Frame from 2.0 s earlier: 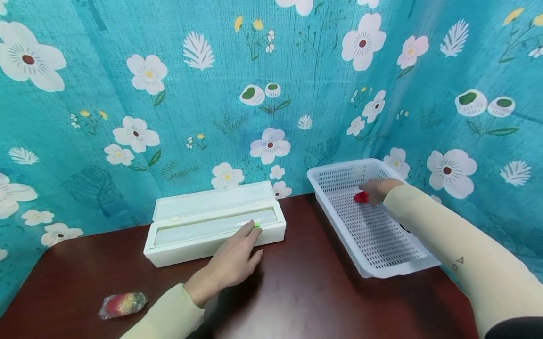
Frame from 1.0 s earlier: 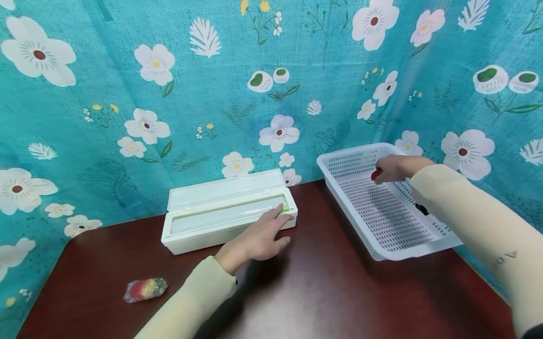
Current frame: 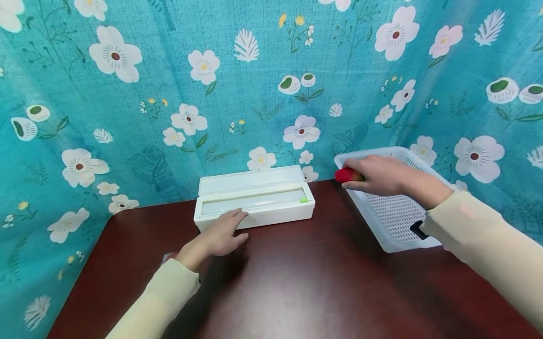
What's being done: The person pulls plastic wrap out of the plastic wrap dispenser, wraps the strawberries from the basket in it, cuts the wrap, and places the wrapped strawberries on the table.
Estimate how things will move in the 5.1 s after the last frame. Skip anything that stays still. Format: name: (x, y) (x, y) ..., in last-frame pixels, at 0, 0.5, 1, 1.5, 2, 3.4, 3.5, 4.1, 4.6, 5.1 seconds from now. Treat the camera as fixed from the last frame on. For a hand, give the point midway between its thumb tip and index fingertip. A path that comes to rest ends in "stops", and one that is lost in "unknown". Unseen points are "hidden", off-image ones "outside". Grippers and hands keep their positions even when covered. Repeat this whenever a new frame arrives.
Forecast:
red strawberry with green leaves: (347, 175) (316, 200) (301, 231) (308, 253) (285, 291) (266, 330) stops
left hand: (252, 225) (247, 227) (246, 229) (246, 229) (246, 229) (224, 209) (224, 209) (221, 206) (221, 200) (219, 194)
right hand: (351, 184) (318, 207) (306, 240) (312, 260) (290, 297) (264, 312) (263, 295) (283, 213) (278, 196) (270, 197)

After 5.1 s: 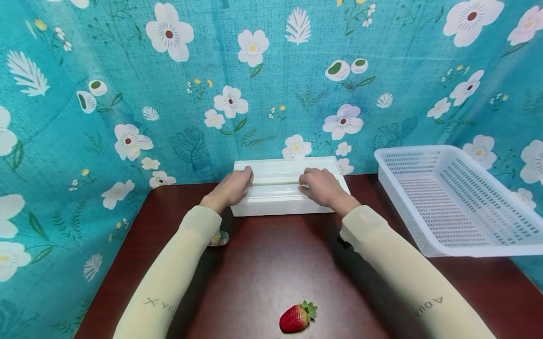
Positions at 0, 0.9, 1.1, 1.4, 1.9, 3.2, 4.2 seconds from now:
right hand: (305, 188) (322, 183) (322, 183) (327, 187) (336, 186) (341, 184) (345, 185)

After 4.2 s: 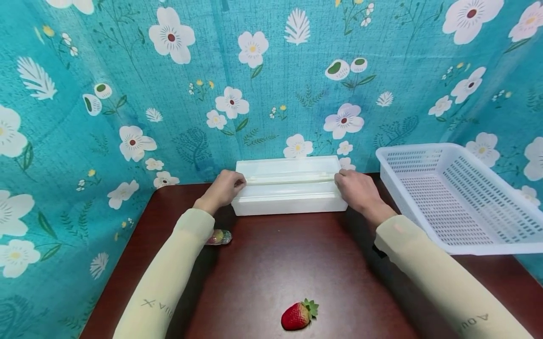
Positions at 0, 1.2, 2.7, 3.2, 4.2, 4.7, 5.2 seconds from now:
clear plastic wrap sheet: (290, 183) (291, 170) (292, 163) (293, 161) (297, 162) (299, 215) (301, 246)
left hand: (249, 186) (245, 170) (234, 155) (229, 147) (219, 148) (220, 229) (232, 282)
right hand: (346, 184) (353, 164) (369, 142) (377, 132) (397, 133) (402, 245) (387, 285)

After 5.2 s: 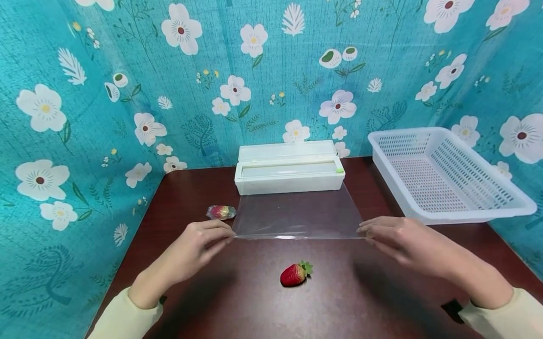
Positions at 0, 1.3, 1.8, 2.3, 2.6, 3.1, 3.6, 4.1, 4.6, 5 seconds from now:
red strawberry with green leaves: (294, 275) (294, 275) (294, 275) (294, 275) (294, 275) (294, 275) (294, 275) (295, 264) (297, 232) (297, 230)
clear plastic wrap sheet: (296, 213) (296, 222) stops
left hand: (238, 242) (252, 258) (254, 254) (254, 258) (252, 262) (265, 264) (288, 283) (291, 270) (294, 239) (292, 237)
right hand: (368, 242) (361, 259) (359, 256) (358, 260) (361, 264) (338, 264) (304, 279) (305, 266) (306, 235) (305, 233)

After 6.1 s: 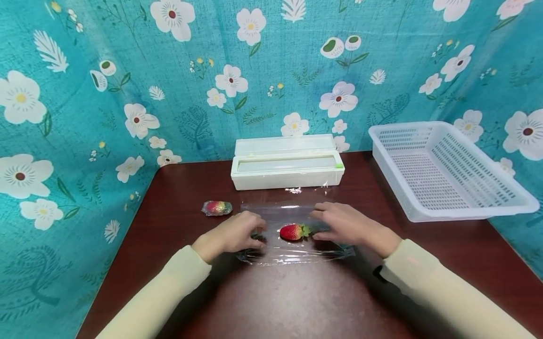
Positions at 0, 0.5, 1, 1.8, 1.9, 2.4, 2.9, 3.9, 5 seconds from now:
left hand: (268, 242) (246, 263) (243, 260) (241, 250) (240, 246) (241, 235) (244, 232) (244, 232) (246, 247)
right hand: (318, 229) (351, 255) (357, 254) (357, 238) (356, 235) (352, 227) (348, 224) (348, 222) (350, 239)

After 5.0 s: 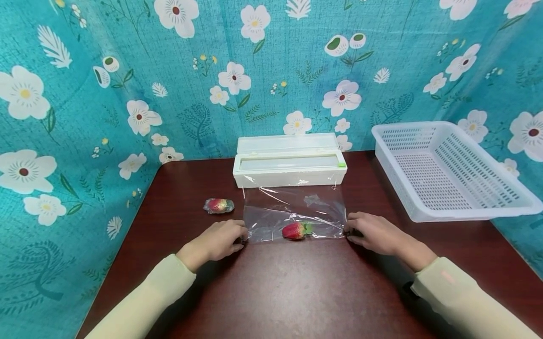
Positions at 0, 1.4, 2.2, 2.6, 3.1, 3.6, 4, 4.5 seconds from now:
red strawberry with green leaves: (296, 231) (296, 231) (296, 231) (296, 231) (296, 226) (295, 221) (294, 218) (293, 215)
left hand: (248, 246) (247, 237) (250, 241) (250, 238) (248, 233) (247, 222) (248, 215) (249, 210)
right hand: (352, 239) (353, 232) (353, 236) (354, 236) (357, 230) (357, 223) (355, 214) (350, 209)

